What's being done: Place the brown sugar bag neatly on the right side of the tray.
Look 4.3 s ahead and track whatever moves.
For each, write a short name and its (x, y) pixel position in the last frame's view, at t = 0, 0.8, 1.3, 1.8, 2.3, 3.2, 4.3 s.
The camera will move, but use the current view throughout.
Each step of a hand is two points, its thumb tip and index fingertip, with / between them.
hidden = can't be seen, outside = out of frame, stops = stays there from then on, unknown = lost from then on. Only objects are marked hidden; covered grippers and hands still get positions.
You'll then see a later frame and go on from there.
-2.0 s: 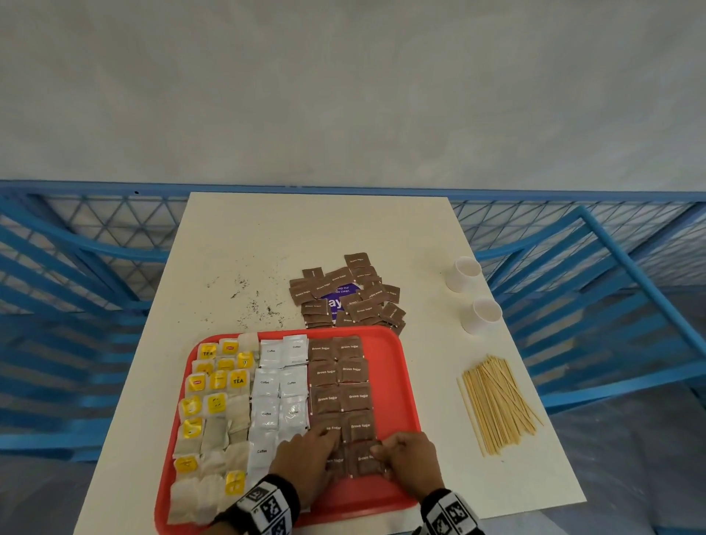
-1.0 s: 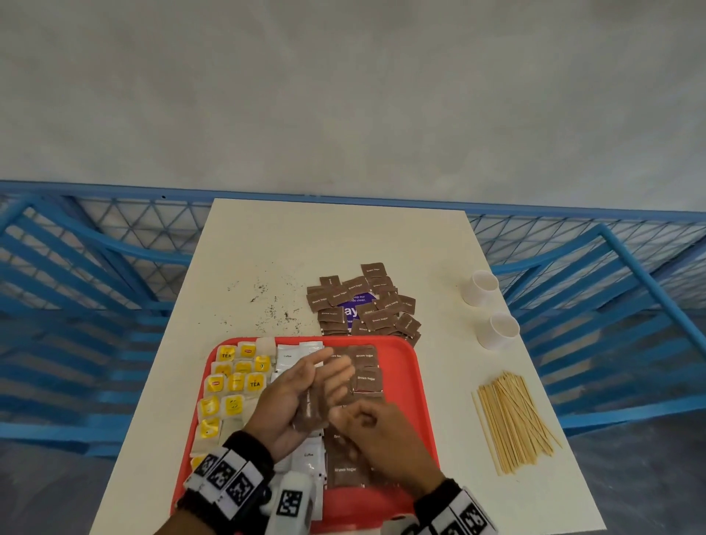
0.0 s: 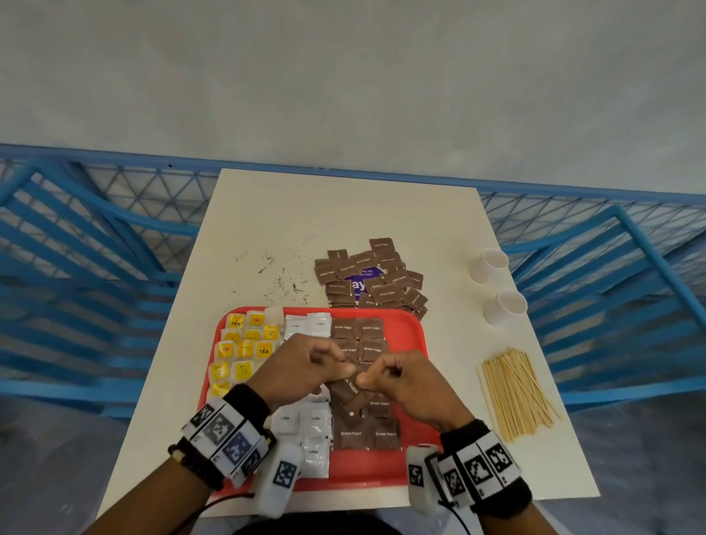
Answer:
brown sugar packet: (351, 388) (350, 396) (359, 449) (346, 460) stops
small stack of brown sugar packets: hidden hidden hidden hidden hidden (323, 271) (329, 295)
left hand: (354, 367)/(347, 370) (341, 380)/(338, 386) (320, 416)/(316, 425) (315, 422)/(310, 432) (326, 367)/(305, 381) (325, 266)/(319, 261) (340, 270)/(355, 279)
right hand: (357, 378)/(366, 386) (355, 404)/(369, 421) (370, 441)/(366, 443) (360, 455)/(364, 443) (386, 352)/(381, 368) (336, 300)/(329, 287) (337, 300)/(323, 295)

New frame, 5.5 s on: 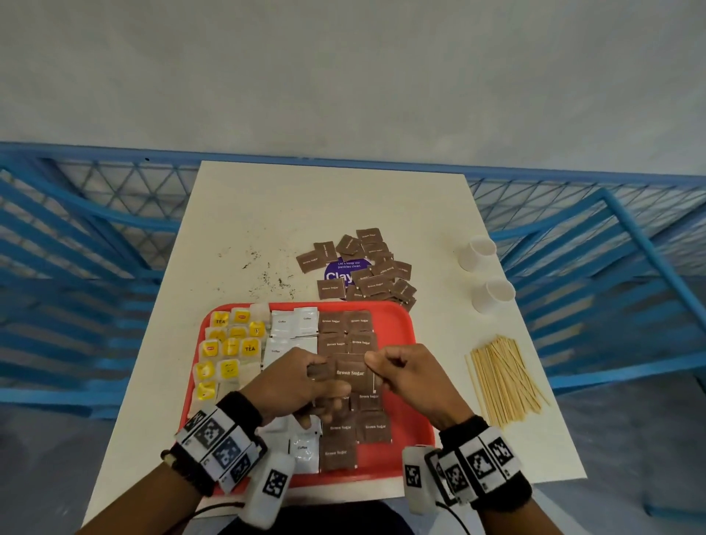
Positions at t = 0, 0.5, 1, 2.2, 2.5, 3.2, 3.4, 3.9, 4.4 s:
brown sugar packet: (352, 373) (367, 404) (376, 450) (369, 447) stops
brown sugar packet: hidden hidden hidden (331, 378) (333, 369) (335, 348) (337, 320) (331, 320) (328, 318)
small stack of brown sugar packets: (322, 381) (322, 410) (261, 432) (290, 389) (289, 381) (291, 380) (270, 390) (264, 390) (304, 378)
left hand: (350, 385)/(352, 382) (353, 418)/(344, 422) (288, 395)/(286, 416) (318, 380)/(318, 389) (318, 370)/(314, 380) (312, 362)/(312, 373) (291, 368)/(293, 379) (276, 394)/(286, 375) (334, 383)/(334, 373)
right hand: (366, 353)/(375, 381) (378, 399)/(377, 393) (384, 449)/(391, 446) (344, 372)/(353, 396) (333, 380)/(333, 397) (339, 347)/(338, 356) (348, 324)/(346, 329) (343, 317)/(349, 328) (331, 353)/(330, 362)

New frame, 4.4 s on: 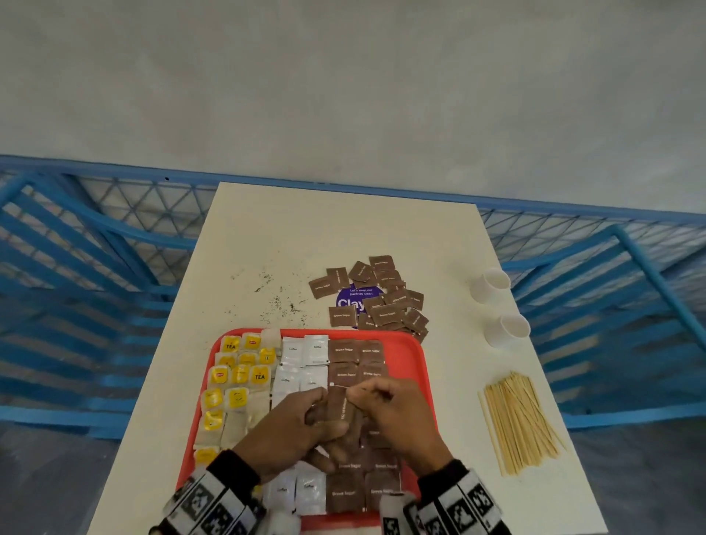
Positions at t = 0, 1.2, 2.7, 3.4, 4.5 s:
brown sugar packet: (340, 406) (372, 367) (370, 349) stops
brown sugar packet: hidden hidden (353, 416) (352, 377) (343, 376)
small stack of brown sugar packets: (320, 416) (327, 403) hidden hidden hidden
left hand: (351, 423)/(350, 410) (340, 389)/(339, 406) (352, 427)/(341, 440) (325, 399)/(308, 433) (331, 294)/(318, 300)
right hand: (349, 390)/(347, 399) (375, 370)/(375, 379) (367, 399)/(372, 421) (366, 385)/(364, 390) (408, 309)/(436, 320)

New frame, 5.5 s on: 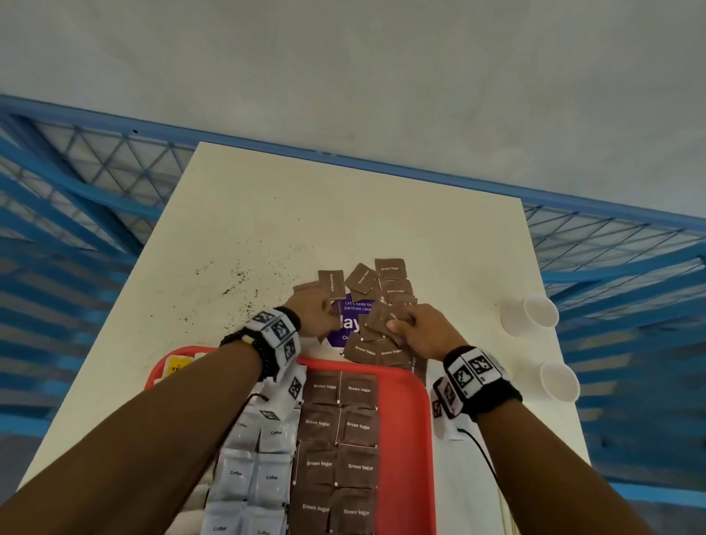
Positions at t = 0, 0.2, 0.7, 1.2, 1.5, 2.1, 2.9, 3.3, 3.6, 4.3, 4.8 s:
stack of brown sugar packets: (317, 300) (317, 308) (268, 348) (240, 374) (223, 385) (206, 384) (247, 519) outside outside outside outside
brown sugar packet: hidden hidden hidden (338, 290) (309, 294) (291, 307) (349, 493) outside outside (366, 450) (358, 421)
left hand: (334, 329)/(325, 324) (329, 298)/(335, 296) (293, 316)/(298, 335) (264, 365)/(267, 344) (242, 381)/(248, 360) (232, 338)/(234, 355) (263, 488)/(269, 476) outside outside (296, 509)/(281, 522) (262, 517)/(265, 523)
right hand: (390, 323)/(398, 332) (362, 309)/(361, 320) (327, 293)/(331, 279) (336, 287)/(345, 278) (307, 296)/(315, 285) (288, 306)/(299, 312) (343, 528)/(374, 476) outside outside (380, 459)/(378, 472) (368, 424)/(383, 433)

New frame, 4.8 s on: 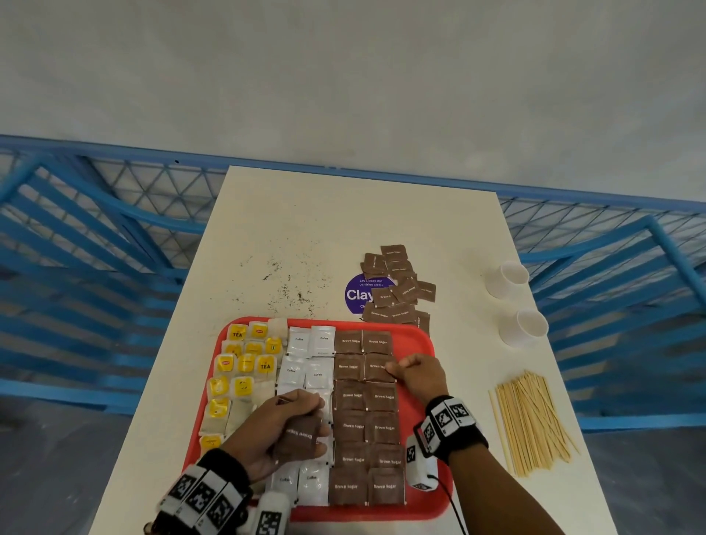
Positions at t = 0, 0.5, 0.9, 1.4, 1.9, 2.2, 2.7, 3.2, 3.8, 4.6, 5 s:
stack of brown sugar packets: (297, 435) (317, 403) (323, 407) (308, 413) (325, 433) (310, 430) (286, 440) (297, 421) (324, 435) (320, 439) (330, 426)
brown sugar packet: hidden hidden (362, 411) (353, 407) (360, 464) (354, 420) (352, 393) stops
brown sugar packet: hidden hidden hidden hidden hidden hidden hidden hidden (368, 424) (371, 447) (370, 414)
left hand: (323, 403)/(324, 410) (341, 387)/(351, 376) (355, 391)/(360, 394) (340, 394)/(330, 406) (357, 461)/(347, 448) (347, 411)/(336, 424) (309, 415)/(314, 417) (306, 426)/(322, 396) (358, 425)/(350, 431) (355, 414)/(350, 428) (362, 405)/(352, 418)
right hand: (387, 367)/(399, 371) (330, 411)/(343, 398) (370, 392)/(368, 402) (369, 405)/(371, 410) (359, 451)/(363, 453) (359, 403)/(363, 416) (364, 394)/(367, 407) (354, 388)/(367, 405) (373, 406)/(368, 421) (379, 438)/(383, 444) (377, 402)/(375, 414)

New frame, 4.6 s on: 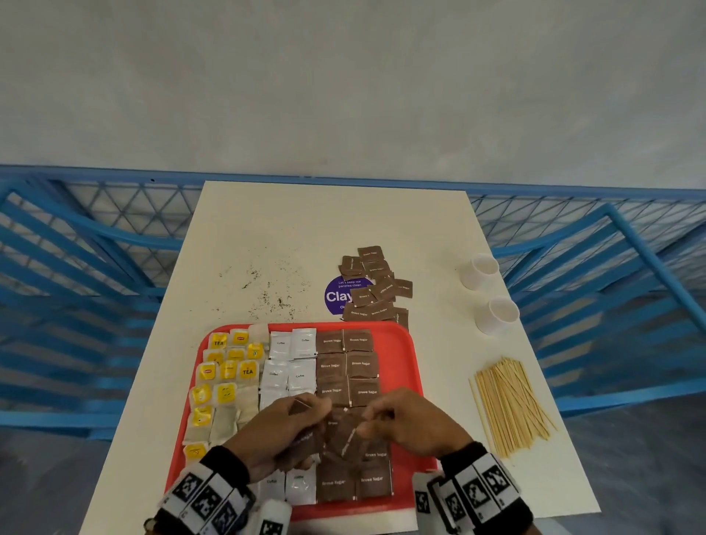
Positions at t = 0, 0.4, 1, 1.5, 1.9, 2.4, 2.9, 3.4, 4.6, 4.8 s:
stack of brown sugar packets: (301, 434) (311, 420) (284, 437) (302, 415) (301, 411) (278, 415) (256, 420) (233, 424) hidden hidden
brown sugar packet: (349, 435) (347, 403) (365, 391) hidden hidden hidden (359, 398) (359, 398) hidden hidden
brown sugar packet: hidden hidden hidden hidden (330, 393) (320, 414) (339, 377) (336, 423) (334, 430) (334, 430)
left hand: (333, 406)/(331, 422) (341, 398)/(332, 411) (309, 418)/(308, 434) (312, 392)/(329, 381) (314, 376)/(333, 384) (310, 395)/(306, 410) (303, 359)/(312, 378) (231, 376)/(269, 391) (336, 377)/(343, 397) (338, 374)/(348, 392)
right hand: (358, 428)/(363, 433) (354, 393)/(354, 406) (375, 388)/(375, 391) (329, 394)/(344, 402) (339, 385)/(342, 395) (331, 392)/(328, 402) (347, 373)/(345, 378) (346, 423)/(351, 432) (359, 369)/(350, 387) (369, 385)/(377, 400)

